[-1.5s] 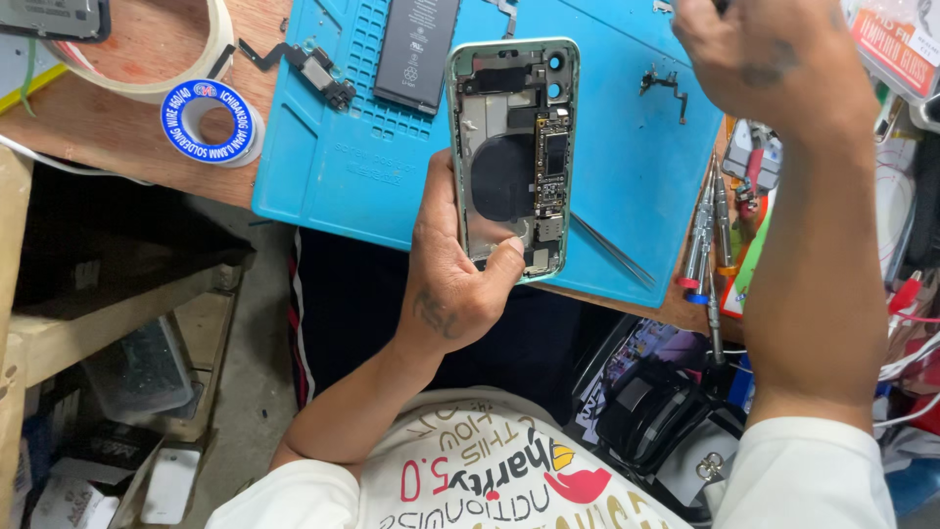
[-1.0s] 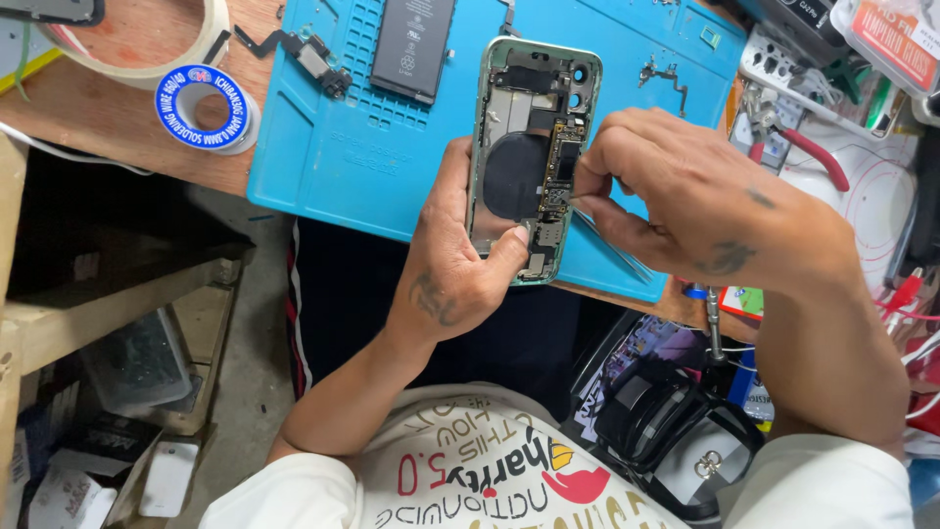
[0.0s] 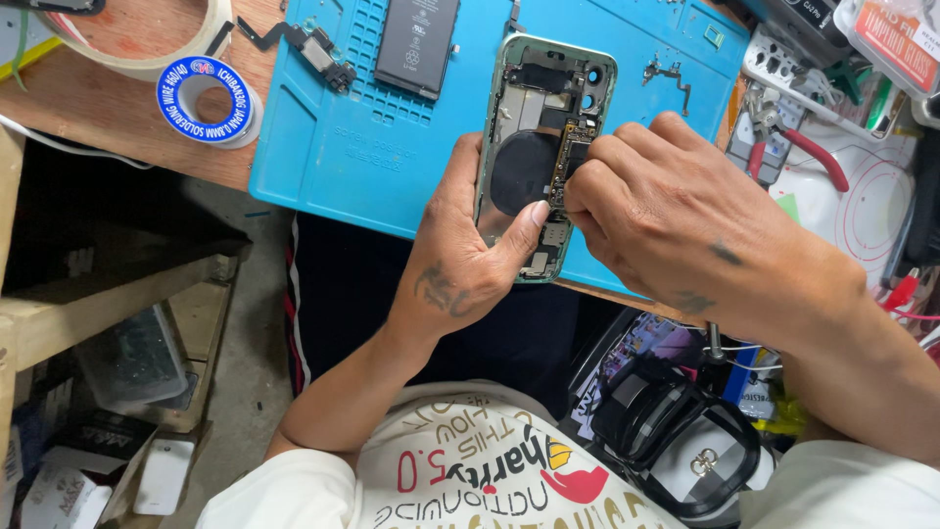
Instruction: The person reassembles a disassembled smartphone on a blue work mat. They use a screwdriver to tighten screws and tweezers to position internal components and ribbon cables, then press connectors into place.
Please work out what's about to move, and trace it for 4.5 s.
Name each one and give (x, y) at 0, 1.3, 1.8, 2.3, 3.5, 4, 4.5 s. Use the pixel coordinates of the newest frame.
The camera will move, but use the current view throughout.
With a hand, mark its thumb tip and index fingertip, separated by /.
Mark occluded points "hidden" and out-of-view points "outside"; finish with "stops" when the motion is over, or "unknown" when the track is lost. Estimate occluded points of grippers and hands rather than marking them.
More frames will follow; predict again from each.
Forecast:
open green smartphone housing: (540, 159) (538, 153) (540, 153) (532, 157) (487, 149) (473, 132) (427, 122)
left hand: (542, 211)/(528, 145) (538, 210)/(519, 150) (530, 209)/(520, 152) (523, 213)/(513, 154) (490, 197)/(438, 112) (476, 187)/(431, 94) (452, 189)/(358, 80)
right hand: (588, 230)/(594, 211) (583, 213)/(583, 198) (630, 187)/(644, 176) (611, 198)/(609, 186) (764, 271)/(772, 277) (746, 301)/(749, 295) (543, 316)/(528, 298)

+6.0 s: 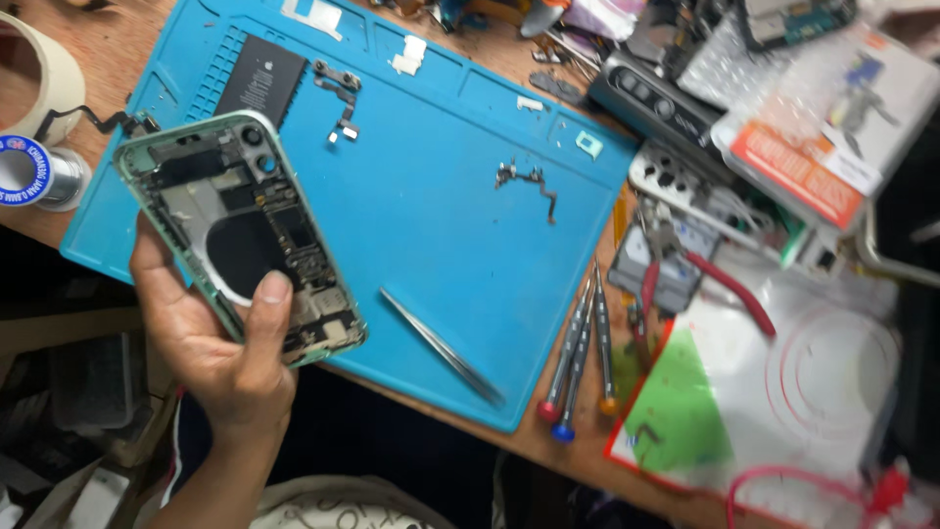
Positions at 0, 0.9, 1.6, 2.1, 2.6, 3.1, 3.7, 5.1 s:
open green smartphone housing: (247, 240) (470, 325) (520, 363) (483, 351) (484, 364) (484, 374) (483, 388) (483, 385)
black-capped precision screwdriver: hidden (915, 528) (892, 528) (826, 490) (826, 490) (826, 490) (826, 490) hidden
small metal bracket: (646, 435) (646, 435) (646, 435) (646, 435) (857, 444) (857, 444) (922, 429) (628, 289)
left hand: (278, 284)/(169, 208) (477, 382)/(409, 266) (518, 412)/(475, 298) (494, 403)/(432, 304) (488, 416)/(433, 306) (489, 421)/(436, 312) (483, 428)/(441, 311) (481, 418)/(438, 306)
right hand: (582, 413)/(574, 390) (897, 522)/(926, 498) outside/(924, 526) outside outside outside outside (579, 426)/(572, 421)

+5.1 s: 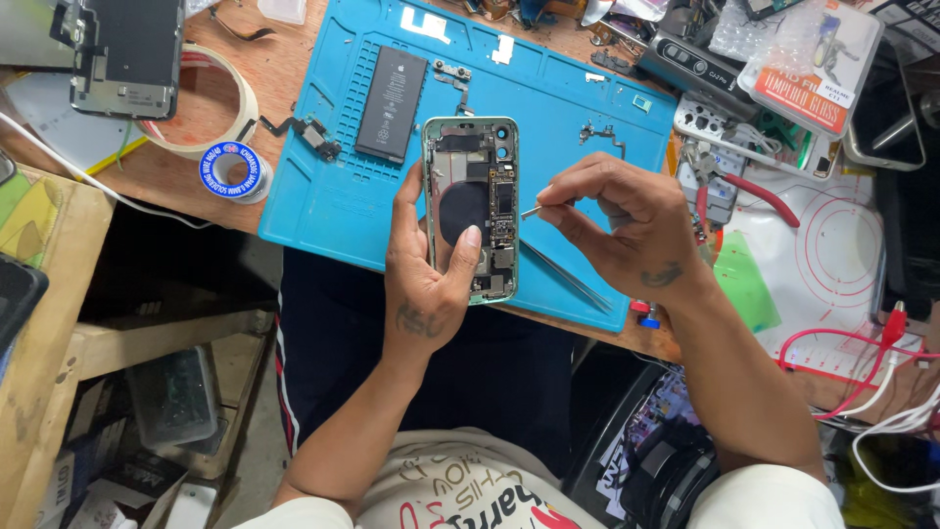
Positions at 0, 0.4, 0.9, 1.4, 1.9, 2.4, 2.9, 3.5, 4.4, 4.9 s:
small metal bracket: (530, 212) (527, 211) (515, 220) (506, 224) (505, 230) stops
left hand: (473, 233)/(430, 156) (470, 234)/(424, 152) (466, 245)/(428, 153) (476, 243)/(420, 150) (478, 244)/(424, 153) (489, 242)/(428, 153) stops
right hand: (545, 214)/(546, 197) (544, 211)/(546, 197) (530, 222)/(525, 212) (515, 233)/(516, 221) (515, 235)/(516, 227) (517, 238)/(515, 225) (522, 238)/(516, 220) (523, 233)/(533, 210) stops

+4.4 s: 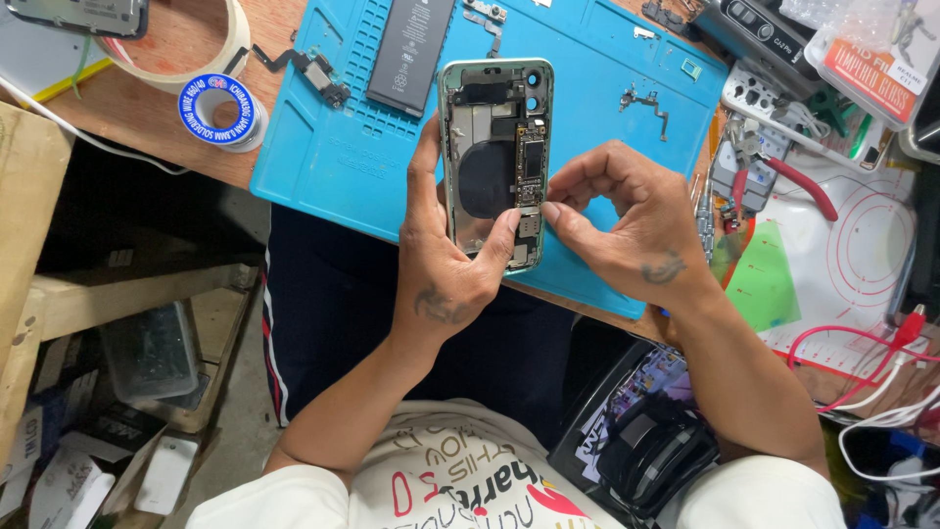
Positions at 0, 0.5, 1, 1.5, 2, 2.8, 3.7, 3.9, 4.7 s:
left hand: (513, 220)/(442, 111) (508, 225)/(436, 117) (507, 229)/(437, 125) (504, 228)/(442, 116) (509, 227)/(454, 122) (507, 222)/(462, 134) (513, 222)/(491, 164) stops
right hand: (547, 212)/(557, 187) (544, 210)/(557, 191) (543, 212)/(557, 192) (545, 213)/(559, 193) (542, 216)/(560, 194) (544, 214)/(557, 192) (544, 215)/(559, 198) (542, 215)/(558, 199) (587, 183)/(598, 166)

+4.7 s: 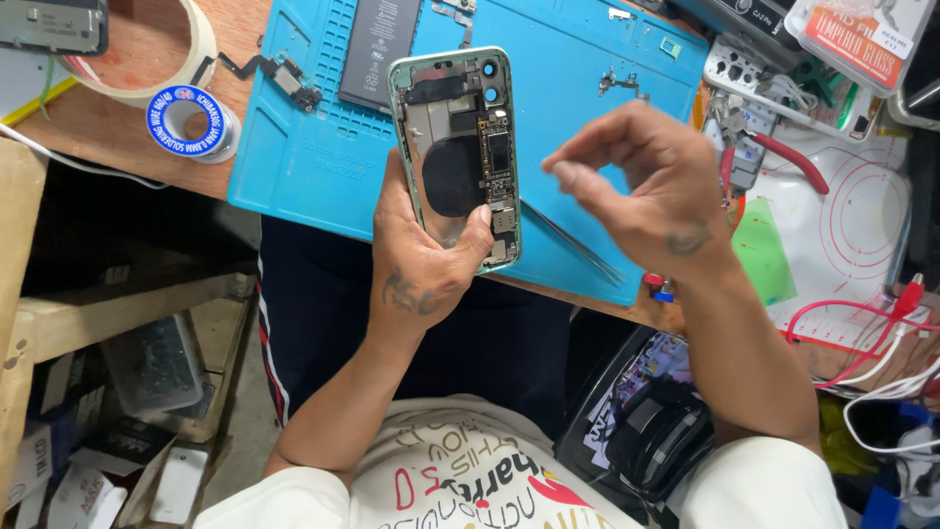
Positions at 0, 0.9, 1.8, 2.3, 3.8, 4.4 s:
open green smartphone housing: (458, 159) (452, 159) (453, 164) (443, 163) stops
red-capped precision screwdriver: (676, 212) (676, 212) (676, 212) (676, 212) (676, 212) (681, 237)
left hand: (488, 213)/(458, 151) (481, 212)/(453, 148) (462, 213)/(447, 146) (458, 215)/(435, 138) (451, 218)/(424, 132) (449, 215)/(421, 129)
right hand: (563, 170)/(573, 152) (584, 158)/(600, 149) (560, 216)/(575, 191) (553, 247)/(570, 208) (663, 293)/(666, 279) (749, 247)/(724, 246)

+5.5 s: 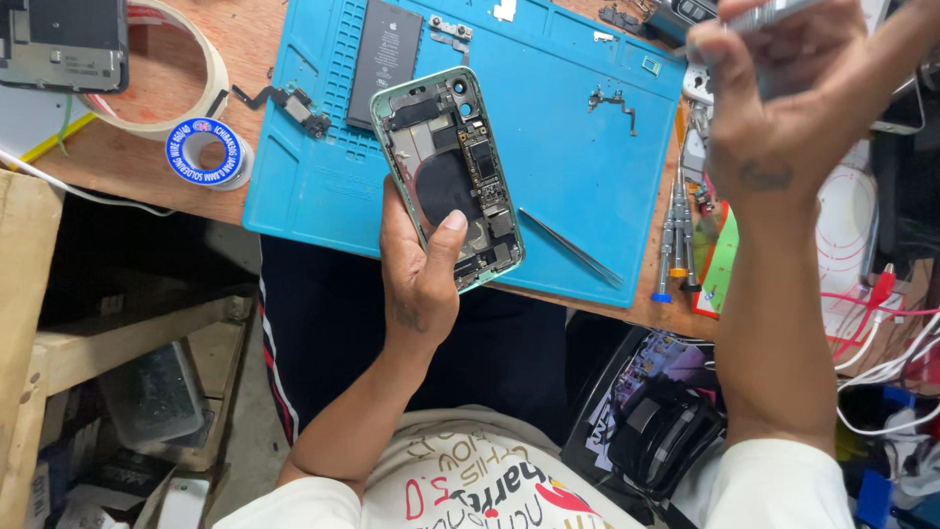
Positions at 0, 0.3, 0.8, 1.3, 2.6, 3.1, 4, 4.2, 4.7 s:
red-capped precision screwdriver: (756, 21) (662, 5) (622, 6) (624, 7) (640, 218) (585, 224) (576, 227) (581, 228) (589, 227)
right hand: (710, 75)/outside (647, 6)/outside (616, 3)/outside (613, 10)/outside (583, 225)/(753, 193) (536, 232)/(653, 208) (532, 232)/(634, 208) (537, 231)/(641, 211) (542, 231)/(648, 212)

